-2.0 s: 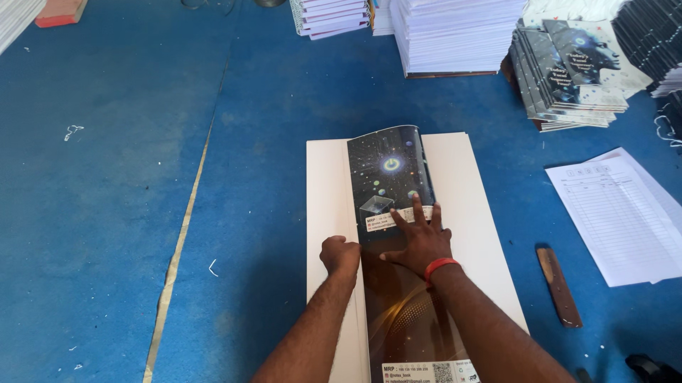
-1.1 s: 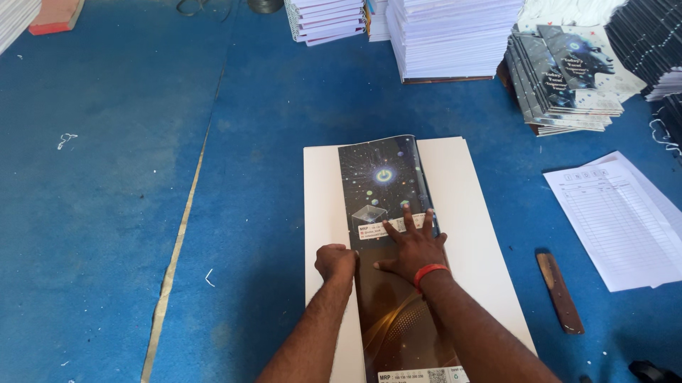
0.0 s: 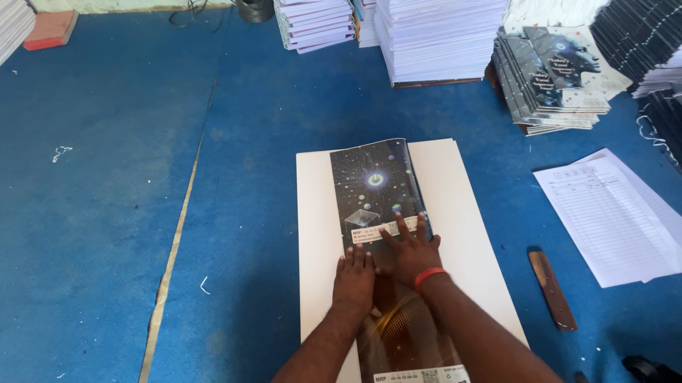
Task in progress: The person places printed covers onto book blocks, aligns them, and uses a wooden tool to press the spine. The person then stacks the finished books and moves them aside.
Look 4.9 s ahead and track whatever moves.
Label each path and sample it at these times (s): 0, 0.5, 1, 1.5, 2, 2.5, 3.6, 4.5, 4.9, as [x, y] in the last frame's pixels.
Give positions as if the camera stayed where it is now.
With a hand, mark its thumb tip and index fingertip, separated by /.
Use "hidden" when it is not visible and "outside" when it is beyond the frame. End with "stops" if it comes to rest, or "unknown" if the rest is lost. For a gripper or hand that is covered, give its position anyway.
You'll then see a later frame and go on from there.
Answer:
flat brown wooden pressing tool: [552, 289] [545, 286] [539, 284] [447, 235] [435, 240] [436, 243] [467, 309] outside outside
left hand: [376, 311]/[366, 251] [374, 313]/[365, 252] [369, 314]/[360, 250] [369, 309]/[362, 251] [370, 314]/[384, 252] [370, 315]/[387, 252] [373, 312]/[385, 259] stops
right hand: [377, 270]/[382, 230] [508, 272]/[512, 243] [522, 276]/[535, 267] [424, 248]/[412, 236] [403, 269]/[405, 238] [414, 266]/[413, 239] [426, 325]/[436, 287] outside/[451, 347] outside

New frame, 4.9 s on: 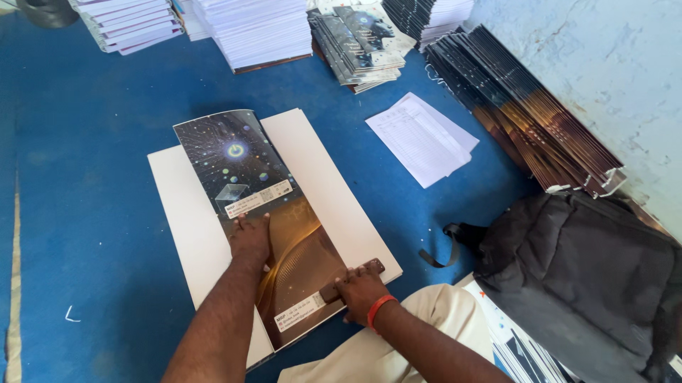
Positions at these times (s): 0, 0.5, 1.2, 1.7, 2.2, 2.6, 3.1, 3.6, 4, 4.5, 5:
folded book with printed space and gold cover: [267, 219] [268, 221] [262, 231] [259, 229] [255, 228] [261, 230] stops
flat brown wooden pressing tool: [352, 281] [353, 304] [329, 271] [332, 261] [320, 245] [318, 224] [319, 227] [312, 197] [306, 176] [299, 161] [294, 144]
left hand: [266, 262]/[266, 214] [265, 258]/[267, 214] [267, 292]/[259, 227] [267, 284]/[257, 222] [261, 286]/[265, 223] [259, 278]/[269, 223] [259, 279]/[268, 221] [263, 282]/[268, 219] stops
right hand: [347, 321]/[340, 280] [350, 317]/[345, 317] [331, 304]/[320, 279] [321, 264]/[309, 258] [313, 282]/[305, 255] [312, 231]/[300, 225] [301, 262]/[302, 234] [298, 229]/[296, 205] [292, 207]/[290, 184] [284, 186]/[283, 167] [283, 167]/[278, 151]

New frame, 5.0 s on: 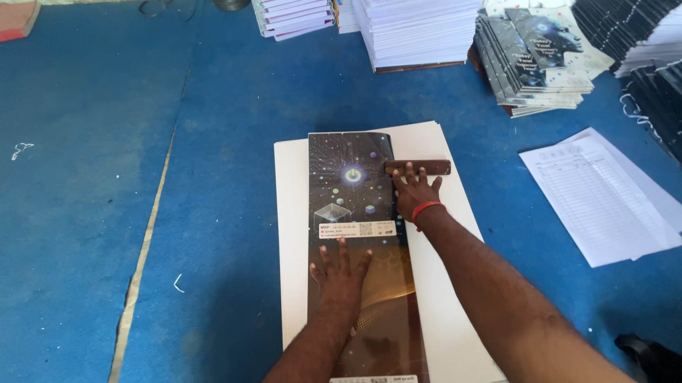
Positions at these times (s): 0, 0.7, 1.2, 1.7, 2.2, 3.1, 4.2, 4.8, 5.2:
folded book with printed space and gold cover: [359, 257] [360, 255] [361, 256] [359, 258] [360, 263] [356, 266] [372, 295] [398, 280] [420, 294]
flat brown wooden pressing tool: [418, 168] [415, 146] [443, 151] [497, 191] [520, 220] [522, 239] [536, 294] stops
left hand: [350, 324]/[370, 250] [365, 313]/[369, 250] [352, 298]/[370, 251] [347, 326]/[369, 253] [348, 316]/[370, 254] [347, 344]/[359, 267] [371, 382]/[361, 351] [398, 369]/[390, 375] [354, 338]/[357, 337]
right hand: [399, 192]/[397, 171] [400, 166]/[394, 143] [427, 158]/[425, 145] [481, 199]/[482, 176] [512, 239]/[508, 219] [513, 277]/[513, 257] outside/[422, 368] outside outside/[442, 367]

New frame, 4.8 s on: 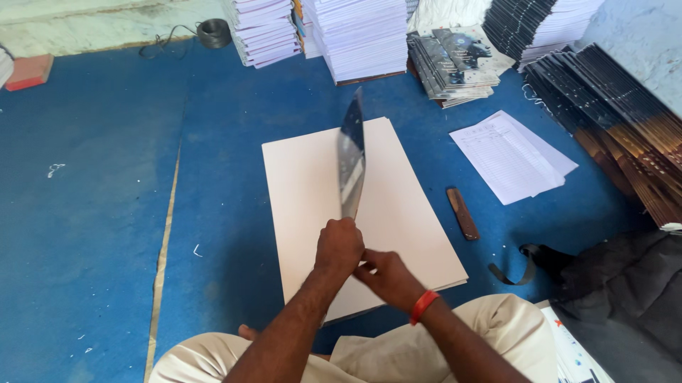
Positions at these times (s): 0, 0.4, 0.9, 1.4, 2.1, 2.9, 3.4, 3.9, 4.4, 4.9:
folded book with printed space and gold cover: [351, 181] [369, 198] [286, 212] [216, 232] stops
book with white pages and printed space and gold cover: [362, 213] [362, 213] [362, 213] [362, 213] [362, 213] [354, 202] [356, 197] [334, 202] [334, 173] [329, 172]
left hand: [355, 230]/[352, 238] [328, 222]/[331, 226] [245, 244]/[241, 245] [178, 257]/[156, 270] [277, 250]/[267, 233] [323, 276]/[306, 241] [334, 274]/[322, 237] [335, 270]/[326, 233] [334, 180]/[328, 192] [320, 196]/[316, 204]
right hand: [356, 265]/[353, 256] [390, 249]/[387, 240] [409, 272]/[409, 262] [420, 266]/[444, 243] [418, 264]/[447, 241] [452, 231]/[456, 215] [469, 217]/[475, 205] [392, 232]/[388, 221] [326, 257]/[332, 253] [331, 187]/[339, 149]

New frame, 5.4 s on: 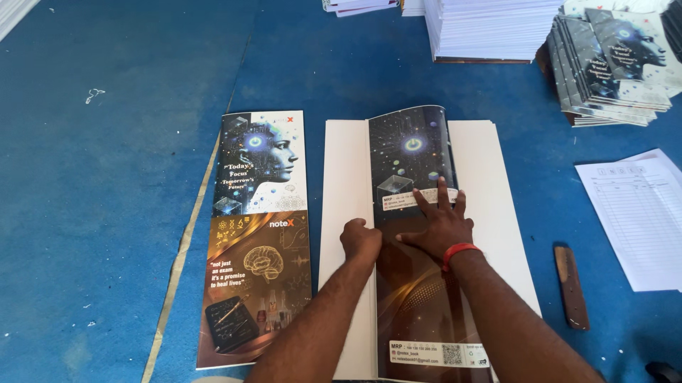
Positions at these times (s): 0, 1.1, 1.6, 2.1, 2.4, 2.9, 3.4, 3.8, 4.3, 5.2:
book with white pages and printed space and gold cover: [422, 232] [419, 234] [419, 234] [416, 232] [414, 233] [413, 231] [407, 232] [407, 231] stops
flat brown wooden pressing tool: [571, 286] [571, 286] [571, 286] [567, 278] [569, 281] [481, 220] [460, 220] [474, 226] [483, 232] [484, 270]
left hand: [373, 232]/[362, 222] [371, 231]/[363, 223] [396, 275]/[390, 220] [392, 264]/[409, 214] [390, 269]/[412, 214] [392, 271]/[416, 214] [390, 263]/[417, 222] [391, 257]/[415, 222] [397, 253]/[414, 224] [400, 271]/[418, 225]
right hand: [396, 243]/[415, 190] [394, 242]/[412, 196] [402, 241]/[416, 200] [555, 276]/[556, 254] [554, 280]/[569, 272] [477, 222]/[461, 215] [451, 228]/[447, 221] [467, 230]/[459, 226] [470, 236]/[460, 230] [481, 280]/[470, 274]

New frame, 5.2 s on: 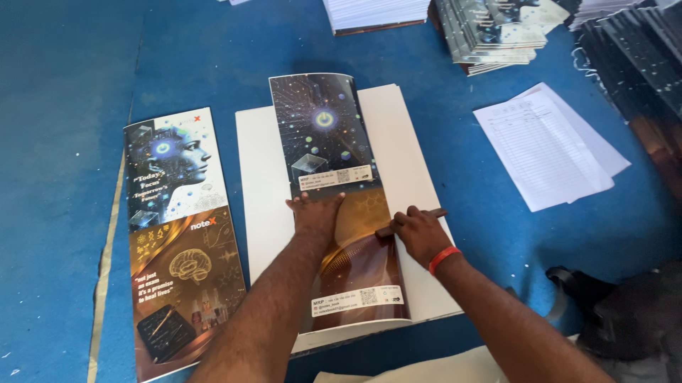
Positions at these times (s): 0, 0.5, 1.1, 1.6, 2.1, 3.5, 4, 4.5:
book with white pages and printed space and gold cover: [339, 198] [337, 201] [338, 206] [337, 206] [332, 215] [323, 213] stops
flat brown wooden pressing tool: [410, 222] [414, 252] [425, 288] [430, 317] [415, 319] [379, 191] [378, 170] [376, 157]
left hand: [333, 240]/[343, 194] [327, 234]/[341, 196] [326, 241]/[339, 199] [324, 243]/[338, 198] [335, 278]/[328, 210] [327, 296]/[319, 214] stops
right hand: [405, 232]/[396, 229] [413, 258]/[399, 253] [424, 289]/[398, 286] [412, 319]/[404, 316] [420, 327]/[387, 307] [376, 195]/[373, 191] [372, 174]/[373, 170] [371, 161]/[371, 156]

